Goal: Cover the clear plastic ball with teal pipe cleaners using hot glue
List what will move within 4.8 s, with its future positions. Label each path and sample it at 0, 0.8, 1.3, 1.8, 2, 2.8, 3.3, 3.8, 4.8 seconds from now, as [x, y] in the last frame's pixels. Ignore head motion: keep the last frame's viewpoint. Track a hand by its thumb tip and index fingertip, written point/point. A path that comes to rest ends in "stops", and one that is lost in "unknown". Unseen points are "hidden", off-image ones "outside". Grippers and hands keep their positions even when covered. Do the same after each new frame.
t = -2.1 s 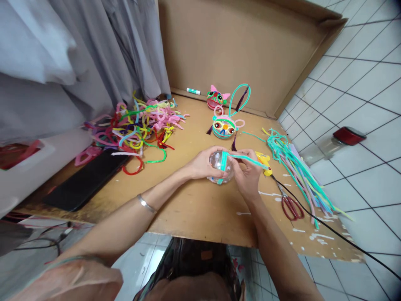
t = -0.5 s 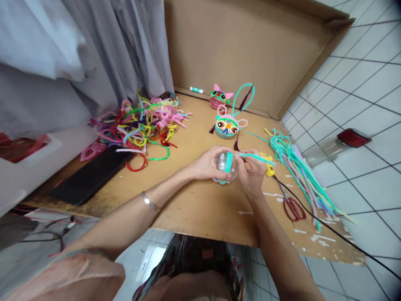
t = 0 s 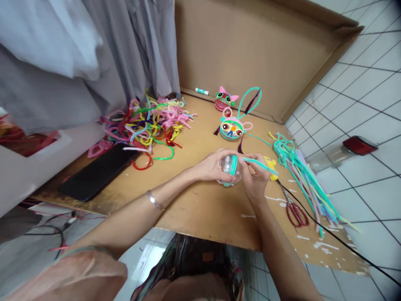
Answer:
clear plastic ball: [230, 169] [224, 159] stops
teal pipe cleaner: [254, 161] [229, 142] [228, 142] stops
left hand: [234, 181]/[240, 158] [229, 164]/[225, 144] [229, 162]/[225, 143] stops
right hand: [242, 159]/[237, 162] [277, 156]/[270, 155] [274, 156]/[269, 156] [262, 158]/[260, 156] [259, 159]/[256, 157] [236, 163]/[230, 165] [238, 162]/[233, 163] [235, 160]/[232, 162] [237, 158]/[234, 161]

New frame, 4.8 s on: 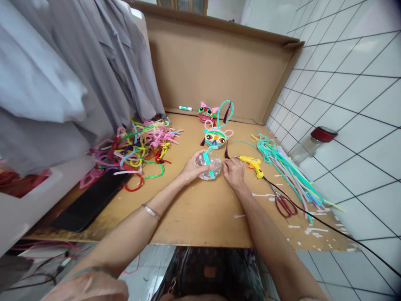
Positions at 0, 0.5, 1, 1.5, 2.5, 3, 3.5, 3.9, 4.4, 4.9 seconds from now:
yellow hot glue gun: [253, 164] [253, 164] [253, 164] [251, 163] [232, 149] stops
right hand: [224, 164]/[222, 167] [224, 164]/[222, 166] [225, 165]/[222, 167] [246, 164]/[259, 165] [232, 159]/[240, 151] stops

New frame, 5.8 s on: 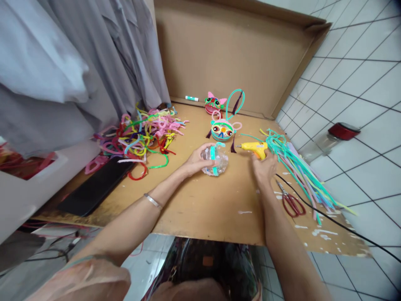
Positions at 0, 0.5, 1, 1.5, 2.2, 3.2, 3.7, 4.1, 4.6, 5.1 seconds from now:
teal pipe cleaner: [219, 144] [214, 139] [218, 139] [227, 155] [230, 159] [229, 160] stops
yellow hot glue gun: [256, 148] [257, 156] stops
right hand: [254, 155]/[262, 151] [252, 155]/[259, 150] [222, 138]/[217, 139] [222, 154]/[221, 155] [222, 155]/[226, 159] [220, 158]/[222, 162] stops

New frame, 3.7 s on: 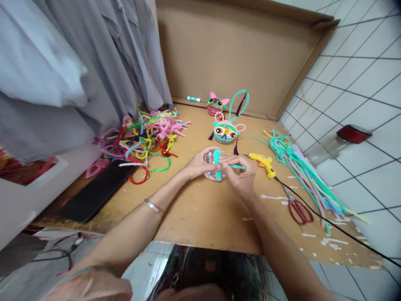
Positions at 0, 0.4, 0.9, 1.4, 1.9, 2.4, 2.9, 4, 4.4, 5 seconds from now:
teal pipe cleaner: [232, 166] [232, 166] [232, 167] [232, 167] [232, 167] [233, 166] [232, 166] [227, 157] [232, 164] [235, 169]
left hand: [222, 169]/[220, 151] [222, 168]/[220, 151] [222, 167]/[220, 151] [222, 168]/[221, 151] [221, 167]/[222, 150] [222, 166]/[221, 150] [223, 166]/[222, 152] [224, 173]/[223, 152] [223, 174]/[225, 154] [224, 178]/[228, 156]
right hand: [223, 164]/[225, 168] [223, 164]/[225, 168] [223, 165]/[225, 169] [222, 164]/[225, 169] [223, 165]/[225, 169] [223, 164]/[225, 168] [223, 163]/[225, 168] [227, 158]/[228, 149] [223, 160]/[221, 156] [230, 162]/[222, 156]

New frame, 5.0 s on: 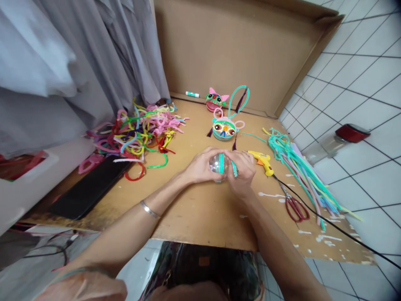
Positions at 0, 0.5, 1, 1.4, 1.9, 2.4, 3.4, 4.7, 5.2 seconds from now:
teal pipe cleaner: [234, 166] [228, 156] [231, 158] [236, 156] [233, 156] [233, 152] [238, 154] [225, 157] [229, 151]
right hand: [229, 160]/[221, 153] [226, 157]/[222, 151] [226, 156]/[221, 154] [229, 155]/[226, 155] [227, 156]/[226, 146] [227, 155]/[223, 154] [235, 153]/[229, 158] [234, 155]/[225, 160] [245, 151]/[243, 142]

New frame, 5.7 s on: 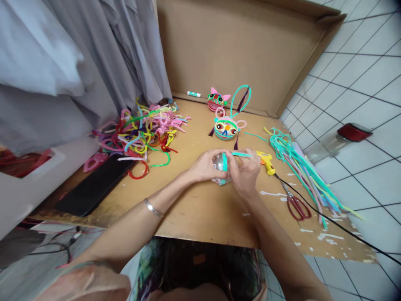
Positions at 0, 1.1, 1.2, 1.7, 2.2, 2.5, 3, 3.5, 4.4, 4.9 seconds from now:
clear plastic ball: [222, 167] [223, 167] [222, 167] [213, 153] [212, 152] [215, 156] [216, 157] [217, 158] stops
teal pipe cleaner: [239, 155] [237, 153] [237, 152] [214, 136] [213, 134] [216, 138] [216, 140] [218, 142] [220, 144] [220, 144]
yellow hot glue gun: [265, 160] [265, 160] [265, 160] [262, 157] [263, 143] [248, 138] stops
left hand: [227, 175]/[230, 154] [227, 175]/[230, 154] [227, 174]/[229, 153] [220, 155]/[212, 140] [218, 153]/[210, 138] [221, 157]/[215, 141] [221, 160]/[218, 143] [221, 162]/[219, 143] [223, 165]/[221, 145] [223, 165]/[221, 145]
right hand: [228, 154]/[227, 158] [232, 153]/[225, 156] [235, 152]/[226, 148] [250, 153]/[260, 149] [258, 148]/[266, 149] [243, 144]/[253, 142] [245, 149]/[252, 141] [243, 150]/[251, 142] [247, 150]/[252, 142] [248, 150]/[253, 142]

